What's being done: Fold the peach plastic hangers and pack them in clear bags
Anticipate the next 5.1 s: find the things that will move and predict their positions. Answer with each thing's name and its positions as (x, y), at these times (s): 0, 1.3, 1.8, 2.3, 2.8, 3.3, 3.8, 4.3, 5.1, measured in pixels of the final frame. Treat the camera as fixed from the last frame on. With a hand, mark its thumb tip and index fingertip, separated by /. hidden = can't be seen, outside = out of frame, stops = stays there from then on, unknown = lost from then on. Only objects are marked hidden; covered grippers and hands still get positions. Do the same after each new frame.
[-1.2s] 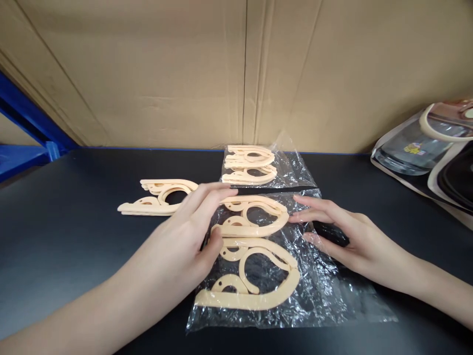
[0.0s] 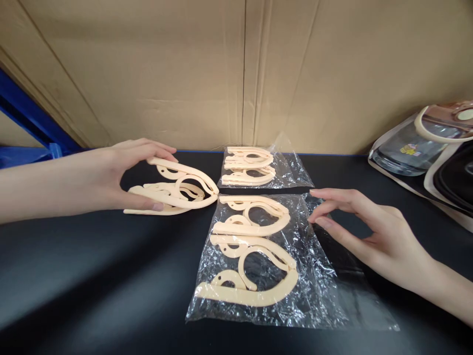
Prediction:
peach folding hanger: (181, 185) (360, 208) (313, 250) (294, 257) (271, 262) (258, 261) (257, 262) (257, 261) (256, 269)
clear bag of peach hangers: (266, 260) (265, 260) (272, 250) (273, 250) (270, 252) (273, 251) (272, 251) (271, 250) (267, 224)
left hand: (170, 195)/(173, 161) (228, 304)/(261, 230) (236, 314)/(260, 221) (217, 293)/(250, 217) (202, 283)/(243, 214) (208, 282)/(248, 212) (203, 302)/(246, 212) (210, 290)/(248, 213) unknown
right hand: (324, 221)/(312, 198) (361, 238)/(338, 187) (334, 275)/(302, 208) (338, 256)/(305, 208) (323, 259)/(294, 218) (306, 265)/(285, 222) (306, 262)/(286, 222) (309, 261)/(286, 226) (322, 221)/(307, 199)

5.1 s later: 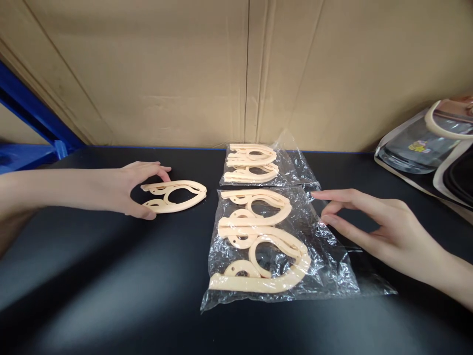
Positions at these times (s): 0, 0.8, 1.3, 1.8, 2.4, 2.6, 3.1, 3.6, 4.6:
peach folding hanger: hidden (289, 263) (296, 261) (366, 208) (300, 229) (302, 229) (275, 231) (265, 230) (259, 230)
right hand: (328, 219)/(312, 196) (314, 297)/(297, 246) (313, 276)/(292, 246) (359, 222)/(346, 175) (321, 255)/(299, 199) (332, 252)/(310, 197) (322, 238)/(300, 197) (315, 235)/(301, 197) (321, 212)/(314, 181)

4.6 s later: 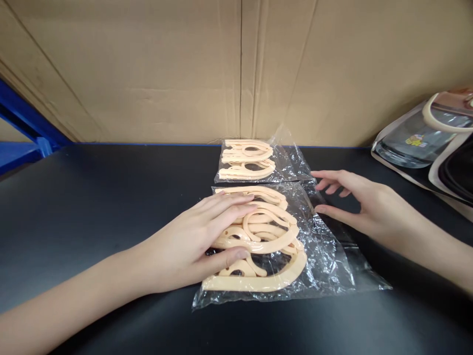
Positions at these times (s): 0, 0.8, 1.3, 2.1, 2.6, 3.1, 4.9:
peach folding hanger: (253, 229) (258, 240) (259, 241) (257, 246) hidden hidden hidden
clear bag of peach hangers: (270, 245) (271, 257) (264, 260) (256, 265) (294, 230) (332, 194) (247, 153)
clear bag of peach hangers: (256, 160) (256, 160) (256, 160) (256, 160) (259, 164) (244, 158) hidden
left hand: (246, 255)/(259, 212) (246, 262)/(270, 227) (250, 267)/(274, 229) (286, 175)/(298, 160) (289, 143)/(292, 158) (246, 169)/(255, 168) unknown
right hand: (317, 209)/(310, 177) (323, 211)/(311, 175) (313, 256)/(288, 204) (276, 302)/(258, 239) unknown

